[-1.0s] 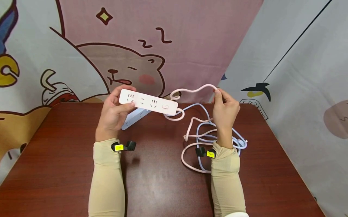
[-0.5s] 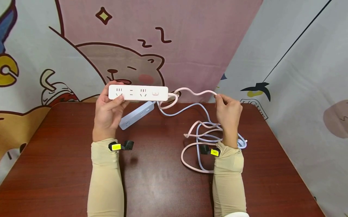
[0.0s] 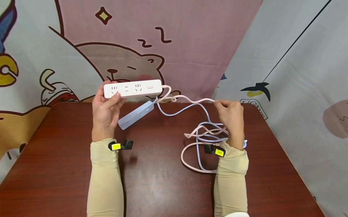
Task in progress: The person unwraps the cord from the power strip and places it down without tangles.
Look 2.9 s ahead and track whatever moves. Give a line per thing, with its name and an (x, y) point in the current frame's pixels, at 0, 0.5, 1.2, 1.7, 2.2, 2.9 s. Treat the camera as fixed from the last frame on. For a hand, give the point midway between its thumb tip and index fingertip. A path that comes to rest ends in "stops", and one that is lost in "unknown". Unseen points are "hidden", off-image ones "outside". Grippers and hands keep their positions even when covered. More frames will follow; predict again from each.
pink power strip with cord: (133, 89) (134, 93) (134, 101) (139, 111) (145, 123) (146, 130)
left hand: (119, 86) (123, 90) (125, 97) (131, 108) (138, 120) (138, 132)
right hand: (220, 101) (219, 111) (216, 117) (215, 120) (214, 125) (215, 124)

